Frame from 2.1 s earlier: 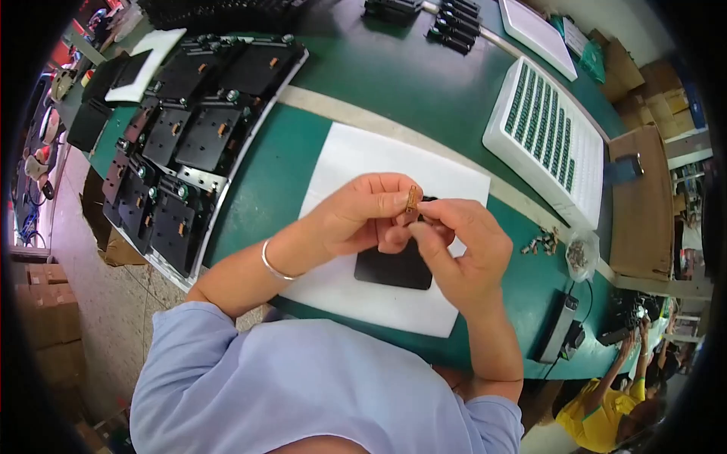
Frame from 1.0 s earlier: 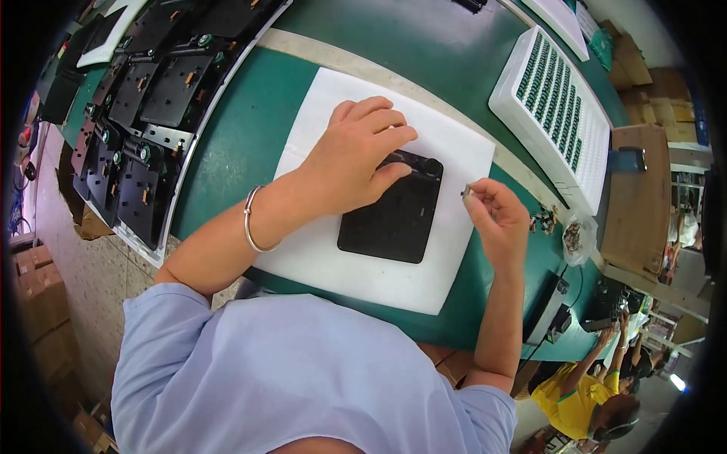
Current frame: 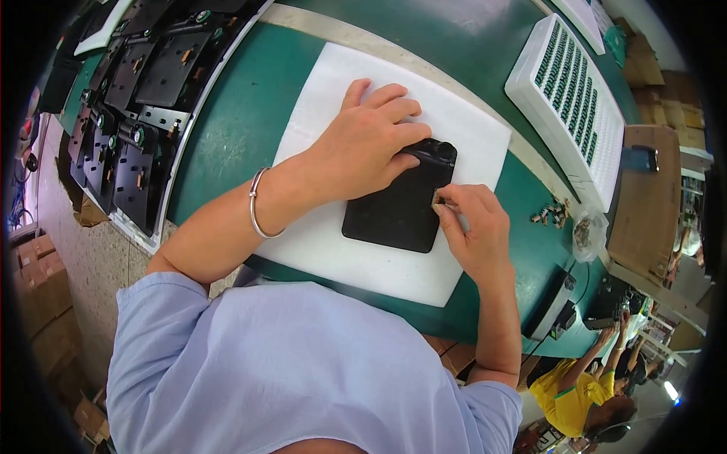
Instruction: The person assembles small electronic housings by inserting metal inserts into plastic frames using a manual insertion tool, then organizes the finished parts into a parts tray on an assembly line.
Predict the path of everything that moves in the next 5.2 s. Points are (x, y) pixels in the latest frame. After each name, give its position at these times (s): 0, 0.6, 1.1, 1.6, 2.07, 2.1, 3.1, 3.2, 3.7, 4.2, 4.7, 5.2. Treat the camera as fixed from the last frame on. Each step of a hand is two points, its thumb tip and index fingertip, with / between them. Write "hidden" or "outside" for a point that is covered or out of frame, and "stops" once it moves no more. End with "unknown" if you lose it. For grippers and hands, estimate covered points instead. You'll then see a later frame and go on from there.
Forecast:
small round green and silver component: hidden hidden hidden hidden (606, 128) (606, 125) (468, 163) (467, 161) (441, 155) stops
right hand: (441, 207)/(445, 197) (436, 207)/(438, 195) (582, 187)/(581, 184) (585, 125)/(584, 125) (606, 125)/(597, 125) (607, 123)/(597, 123) (472, 175)/(477, 162) (470, 175)/(474, 160) (452, 166)/(452, 148) (452, 165)/(451, 149) (458, 161)/(455, 147) (451, 159)/(453, 151)

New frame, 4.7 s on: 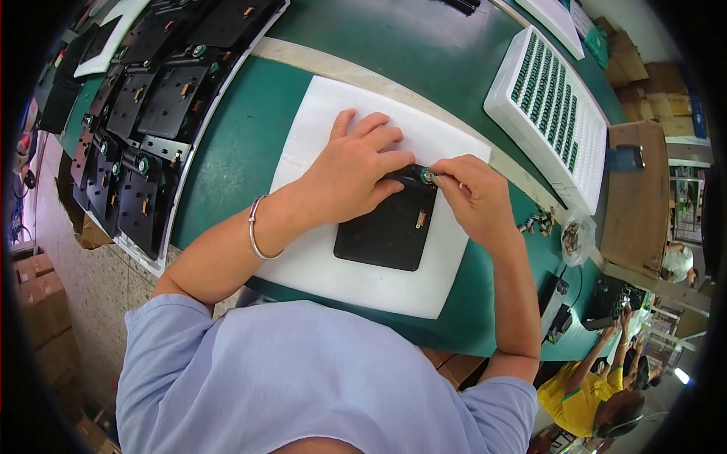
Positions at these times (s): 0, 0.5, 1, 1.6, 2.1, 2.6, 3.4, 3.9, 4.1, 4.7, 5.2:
small orange insert: (420, 219) (420, 219) (420, 219) (420, 219) (420, 219) (407, 222) (386, 253) (377, 255) (381, 251) (234, 227) (117, 128)
black plastic housing plate: (385, 219) (385, 219) (385, 219) (385, 219) (385, 219) (370, 211) (345, 237) (337, 242) (341, 238) (209, 228) (110, 137)
small round green and silver component: (426, 176) (426, 174) (424, 174) (424, 173) (420, 169) (419, 168) (399, 191) (388, 194) (392, 190) (231, 160) (123, 84)
left hand: (391, 186)/(407, 162) (393, 185)/(406, 164) (394, 184)/(406, 164) (387, 182)/(406, 160) (385, 178)/(402, 158) (373, 175)/(395, 149) (341, 197)/(369, 166) (334, 203)/(361, 170) (336, 200)/(363, 168) (215, 182)/(218, 146) (121, 101)/(129, 75)
right hand: (440, 182)/(438, 169) (434, 180)/(435, 172) (433, 180)/(436, 175) (430, 179)/(435, 174) (472, 198)/(467, 193) (435, 213)/(420, 210) (404, 247)/(388, 241) (399, 246)/(387, 246) (401, 244)/(389, 245) (423, 230)/(414, 230) (411, 211)/(403, 215)

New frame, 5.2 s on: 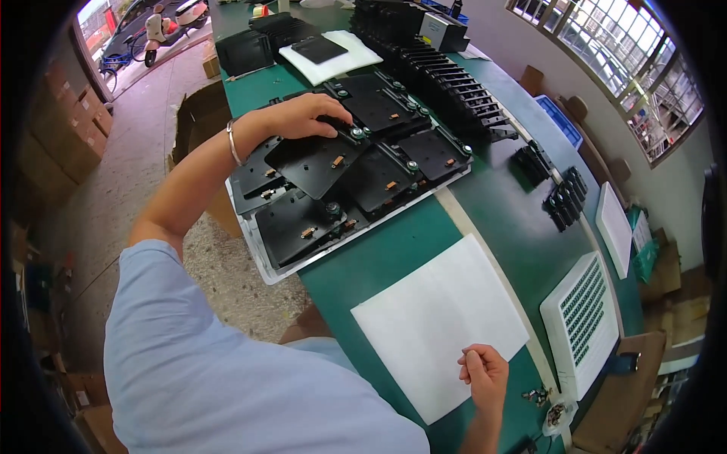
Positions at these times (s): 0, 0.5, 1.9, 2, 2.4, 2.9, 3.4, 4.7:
black plastic housing plate: (317, 155) (328, 163) stops
small round green and silver component: (357, 134) (367, 150) stops
left hand: (334, 136)/(351, 124) (339, 147)/(357, 139) (263, 237)/(269, 214) (258, 236)/(263, 214) (208, 231)/(206, 212) (200, 229)/(199, 211) (210, 222)/(212, 204) (208, 237)/(212, 220)
right hand: (472, 352)/(465, 353) (467, 358)/(461, 356) (547, 248)/(541, 247) (543, 237)/(536, 236) (520, 146)/(530, 160) (490, 104)/(525, 129) (481, 109)/(522, 123) (494, 118)/(520, 123)

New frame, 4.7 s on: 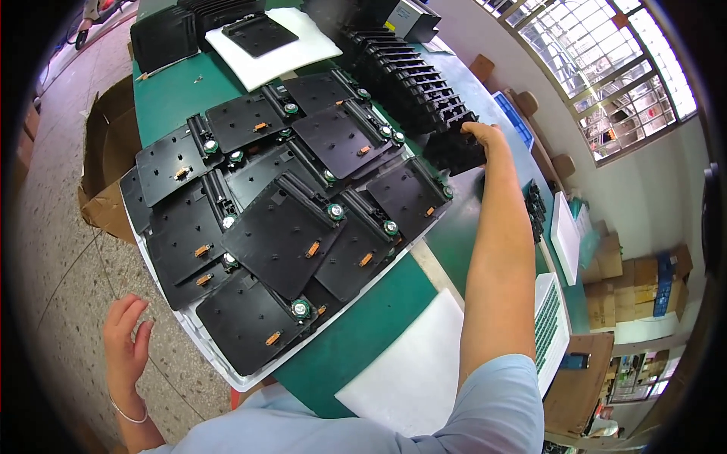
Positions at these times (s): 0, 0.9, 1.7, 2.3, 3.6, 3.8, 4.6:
large stack of black plastic plates: (435, 111) (438, 117) (449, 127) (442, 123) (472, 135) (496, 137) (525, 284)
left hand: (145, 326)/(142, 307) (352, 171)/(382, 130) (443, 127)/(426, 88) (425, 110)/(409, 85) (459, 109)/(479, 81) (500, 114)/(520, 95) (535, 299)/(556, 285)
right hand: (463, 130)/(488, 134) (461, 132)/(482, 133) (463, 129)/(479, 135) (460, 127)/(474, 133) (481, 152)/(481, 154) (498, 158)/(493, 153) (517, 306)/(515, 289)

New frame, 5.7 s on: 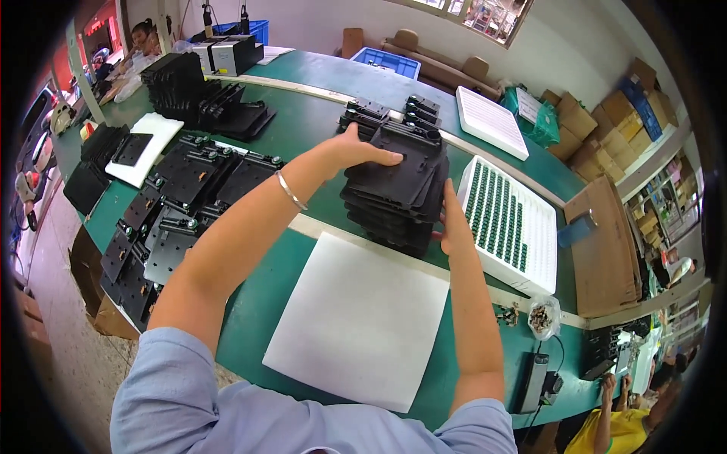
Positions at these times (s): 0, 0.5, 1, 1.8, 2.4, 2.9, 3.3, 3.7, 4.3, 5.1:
large stack of black plastic plates: (395, 191) (374, 183) (411, 197) (399, 194) (353, 184) stops
small stack of black plastic plates: (236, 116) (236, 116) (236, 116) (236, 116) (236, 116) (229, 107) (212, 106) (221, 107) (236, 109) (236, 114)
left hand: (391, 154)/(357, 125) (340, 146)/(361, 169) (367, 163)/(371, 187) (349, 173)/(347, 176) (94, 350)/(90, 331) (93, 357)/(94, 347) (101, 381)/(100, 372) (103, 374)/(103, 365) (104, 372)/(104, 362) (111, 367)/(113, 361)
right hand: (449, 180)/(440, 189) (417, 178)/(420, 187) (461, 178)/(486, 177) (436, 122)/(441, 127) (262, 109)/(283, 114) (238, 80)/(268, 81) (205, 101)/(236, 66) (219, 94)/(237, 75) (228, 94)/(251, 83) (236, 98)/(256, 70)

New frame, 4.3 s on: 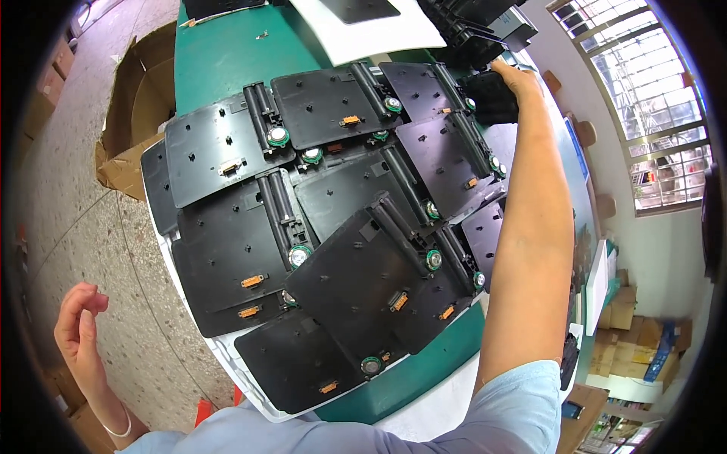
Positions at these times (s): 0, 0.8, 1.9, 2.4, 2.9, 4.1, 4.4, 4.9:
small stack of black plastic plates: (491, 93) (496, 104) (505, 107) (511, 111) (501, 101) (505, 100) (510, 97) (529, 105)
left hand: (87, 311)/(92, 293) (101, 303)/(106, 289) stops
right hand: (494, 67)/(514, 80) (506, 86)/(538, 83) (503, 92)/(505, 99) (506, 104)/(516, 100) (499, 102)/(516, 85) (500, 93)/(505, 79) (500, 96)/(512, 90) (528, 101)/(534, 106)

